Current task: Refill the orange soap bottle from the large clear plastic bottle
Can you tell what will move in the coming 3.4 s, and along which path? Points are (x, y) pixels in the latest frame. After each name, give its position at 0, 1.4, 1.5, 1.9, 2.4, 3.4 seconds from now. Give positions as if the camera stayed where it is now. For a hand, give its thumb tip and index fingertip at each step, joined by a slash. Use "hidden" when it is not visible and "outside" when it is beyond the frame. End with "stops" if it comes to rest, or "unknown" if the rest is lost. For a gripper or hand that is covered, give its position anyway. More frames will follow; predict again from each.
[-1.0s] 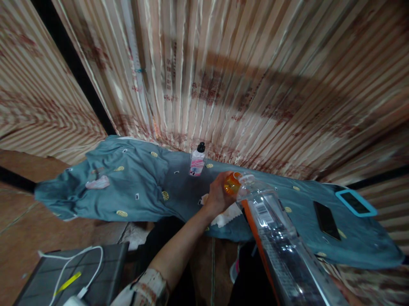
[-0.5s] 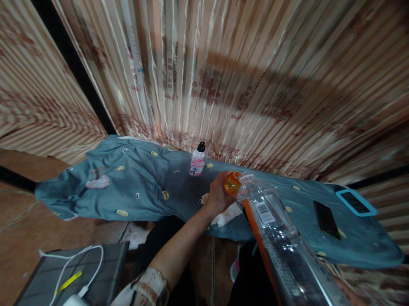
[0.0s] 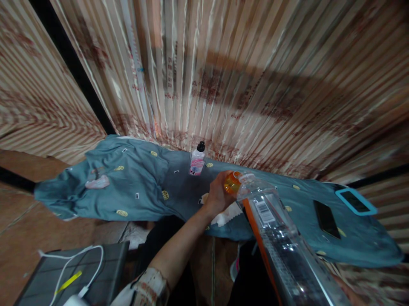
right hand: (322, 275)/(307, 272) (317, 275)/(312, 272) (317, 274)/(313, 273) (316, 274)/(312, 267) (321, 269)/(314, 263) (328, 273)/(321, 265)

